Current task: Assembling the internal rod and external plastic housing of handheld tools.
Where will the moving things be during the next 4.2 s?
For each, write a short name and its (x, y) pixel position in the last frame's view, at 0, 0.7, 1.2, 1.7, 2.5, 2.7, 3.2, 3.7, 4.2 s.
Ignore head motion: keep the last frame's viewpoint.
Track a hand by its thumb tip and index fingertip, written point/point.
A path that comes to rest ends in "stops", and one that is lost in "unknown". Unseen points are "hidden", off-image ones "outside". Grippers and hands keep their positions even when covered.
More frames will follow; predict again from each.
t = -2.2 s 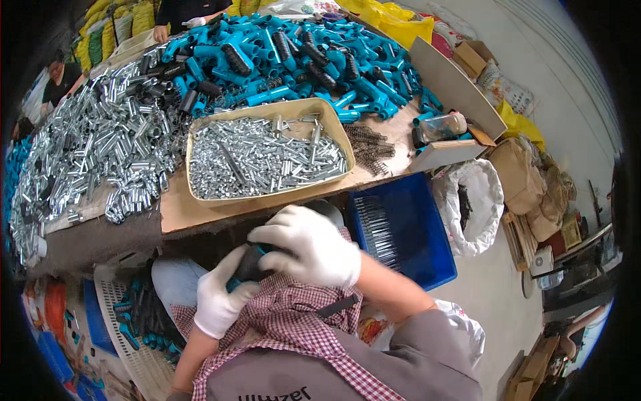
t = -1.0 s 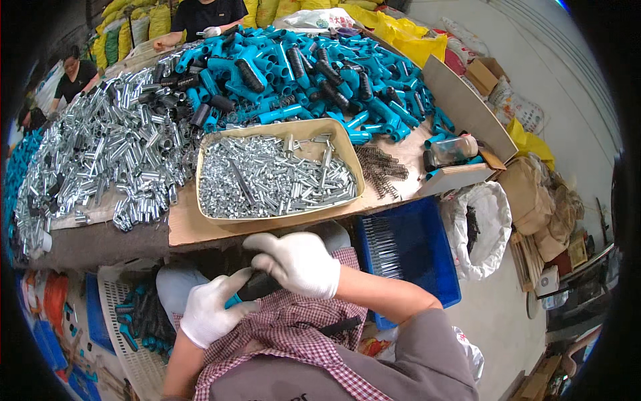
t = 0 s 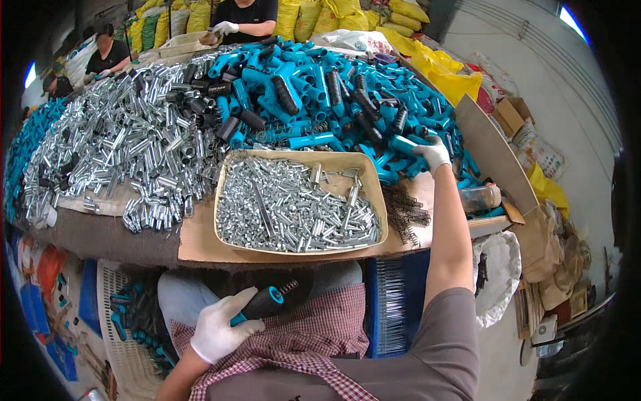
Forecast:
black and teal grip sleeve: (260, 304) (249, 311) (237, 314) (240, 319) (236, 344) (233, 355) (235, 348) (236, 368) (238, 335)
dark coil spring: (287, 288) (277, 293) (263, 292) (264, 299) hidden hidden hidden hidden hidden
teal pistol-grip housing: (406, 145) (395, 119) (310, 214) (297, 247) (291, 313) (283, 310) (277, 341) (286, 321) (296, 342)
left hand: (264, 328)/(250, 291) (253, 335)/(238, 297) (243, 339)/(227, 300) (246, 343)/(231, 306) (231, 366)/(236, 333) (221, 361)/(244, 344) (229, 366)/(235, 336) (217, 360)/(250, 377) (229, 361)/(235, 326)
right hand: (413, 151)/(425, 136) (393, 131)/(402, 118) (316, 233)/(319, 202) (300, 278)/(313, 227) (278, 345)/(256, 334) (275, 354)/(249, 351) (276, 359)/(253, 334) (278, 372)/(247, 366) (267, 337)/(259, 326)

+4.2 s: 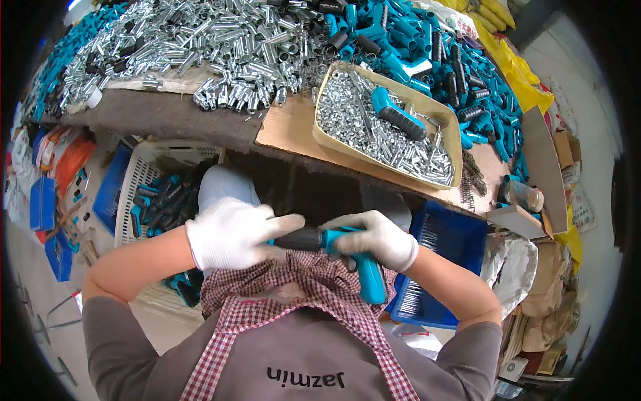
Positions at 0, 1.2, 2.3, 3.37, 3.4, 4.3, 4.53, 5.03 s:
black and teal grip sleeve: (298, 240) (287, 261) (301, 247) (312, 231) (312, 231) (327, 243) stops
teal pistol-grip housing: (361, 259) (356, 256) (328, 273) (374, 250) (375, 251) (387, 253) (388, 251) (392, 250)
silver metal nozzle: hidden hidden hidden (272, 197) (272, 196) (280, 217) stops
left hand: (277, 267)/(297, 228) (276, 265)/(282, 248) (279, 223)/(287, 210) (260, 179)/(254, 177) (261, 181)/(253, 179) (257, 215)/(258, 197) (258, 224)/(269, 209) (253, 216)/(257, 206)
right hand: (336, 245)/(322, 235) (377, 194)/(356, 186) (298, 218)/(275, 216) (289, 229)/(292, 195) (290, 229)/(294, 196) (295, 244)/(300, 220) stops

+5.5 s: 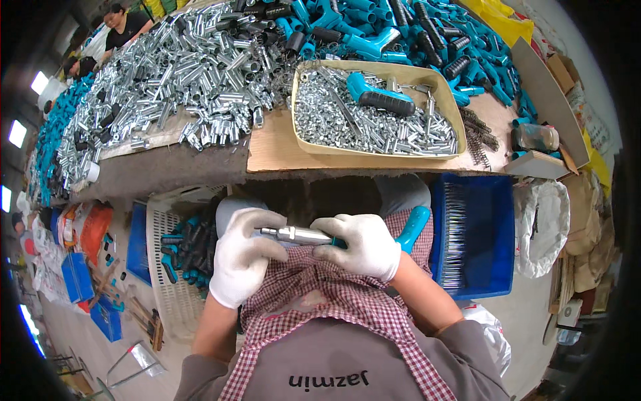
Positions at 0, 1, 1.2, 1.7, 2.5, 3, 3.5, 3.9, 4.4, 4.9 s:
black and teal grip sleeve: (346, 243) (320, 214) hidden hidden hidden hidden hidden hidden (266, 202) hidden
teal pistol-grip housing: (412, 232) (298, 236) (313, 238) (316, 235) hidden hidden hidden hidden (235, 202) (168, 223)
left hand: (273, 247)/(277, 236) (298, 261)/(295, 225) (310, 255)/(302, 234) (327, 246)/(315, 230) (322, 238)/(318, 232) (327, 235)/(321, 229) (328, 231)/(325, 226) (332, 229)/(329, 224) (233, 225)/(222, 202) (173, 230)/(164, 221)
right hand: (318, 253)/(317, 229) (321, 216)/(317, 206) (315, 245)/(313, 237) (320, 226)/(319, 219) (318, 212)/(316, 207) (319, 209)/(318, 203) (319, 205)/(319, 198) (325, 203)/(325, 196) (357, 213)/(351, 203) (348, 213)/(342, 211)

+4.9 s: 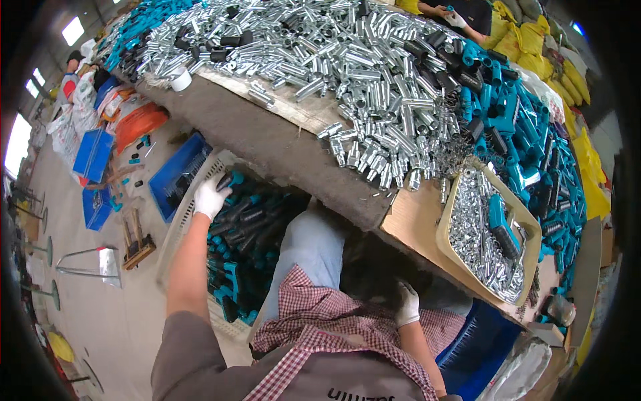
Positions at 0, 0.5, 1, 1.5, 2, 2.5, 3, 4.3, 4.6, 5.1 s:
short silver metal sleeve: hidden hidden hidden hidden (403, 268) (372, 299) (410, 294) (387, 283) (383, 302) (385, 297)
slotted metal barrel: hidden hidden hidden hidden hidden hidden hidden (381, 266) (352, 206) (356, 176)
left hand: (229, 193)/(224, 177) (255, 205)/(258, 195) (390, 115)/(400, 115) (398, 123)/(405, 115) (415, 101)/(410, 93) (437, 117)/(420, 99) (401, 110)/(384, 100) (393, 294)/(395, 263) (381, 165)/(380, 156) (355, 102)/(349, 94)
right hand: (398, 284)/(393, 279) (401, 282)/(392, 275) (394, 293)/(380, 284) (404, 264)/(382, 248) (423, 251)/(396, 231) (388, 292)/(371, 264) (415, 297)/(396, 278) (395, 296)/(374, 279) (405, 285)/(379, 276) (396, 283)/(379, 275)

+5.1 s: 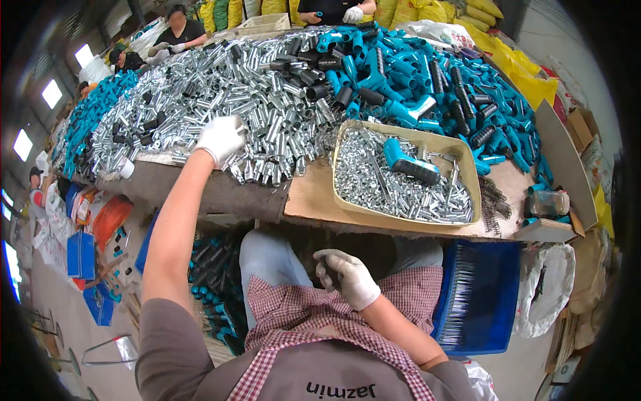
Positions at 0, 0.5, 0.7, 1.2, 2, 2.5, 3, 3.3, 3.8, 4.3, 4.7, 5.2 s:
slotted metal barrel: (248, 185) (246, 165) (263, 218) (280, 266) (254, 210) (284, 242) (330, 276) (338, 296) (341, 288) (342, 287) (348, 276) (319, 267)
thin metal rod: hidden hidden hidden hidden hidden hidden hidden hidden hidden hidden (380, 282) (335, 289)
left hand: (241, 133)/(237, 129) (261, 133)/(261, 128) (275, 186)/(275, 181) (298, 258)/(304, 251) (266, 192)/(261, 183) (251, 217)/(250, 209) (323, 289)/(327, 266) (339, 308)/(345, 291) (340, 298)/(340, 279) (339, 297)/(339, 280) (342, 298)/(341, 270) (311, 283)/(312, 264)
right hand: (329, 256)/(315, 257) (331, 247)/(316, 245) (340, 230)/(322, 225) (332, 251)/(318, 248) (342, 258)/(339, 246) (334, 261)/(330, 250) (358, 267)/(343, 268) (365, 289)/(360, 279) (451, 308)/(450, 305) (457, 306)/(459, 302) (397, 283)/(396, 270) (341, 298)/(339, 286)

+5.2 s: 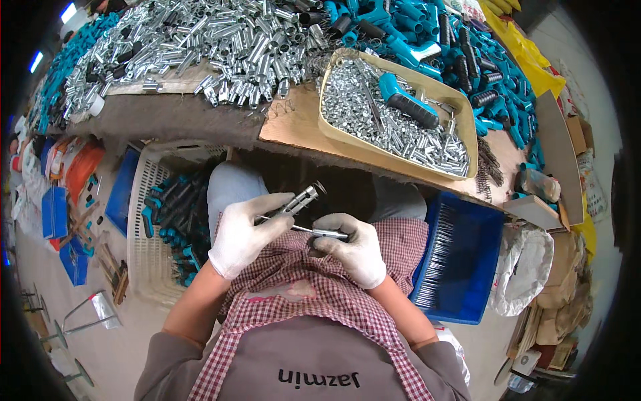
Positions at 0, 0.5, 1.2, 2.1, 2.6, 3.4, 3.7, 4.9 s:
slotted metal barrel: (296, 204) (291, 215) (307, 236) (315, 234) (310, 218) (326, 220) (319, 217) (291, 255)
thin metal rod: (312, 231) (372, 207) (355, 226) hidden hidden hidden hidden hidden
teal pistol-grip housing: hidden hidden hidden hidden hidden (517, 125) (430, 178) (334, 255)
left hand: (285, 221)/(288, 199) (288, 236)/(284, 207) (305, 251)/(307, 226) (313, 247)/(314, 228) (298, 233)/(298, 215) (318, 233)/(315, 215) (314, 232)/(312, 210) (313, 276)/(320, 241)
right hand: (319, 243)/(316, 228) (389, 216)/(385, 210) (350, 232)/(347, 226) (351, 214)/(320, 207) (476, 118)/(469, 110) (504, 130)/(507, 131) (442, 180)/(439, 170) (342, 256)/(331, 243)

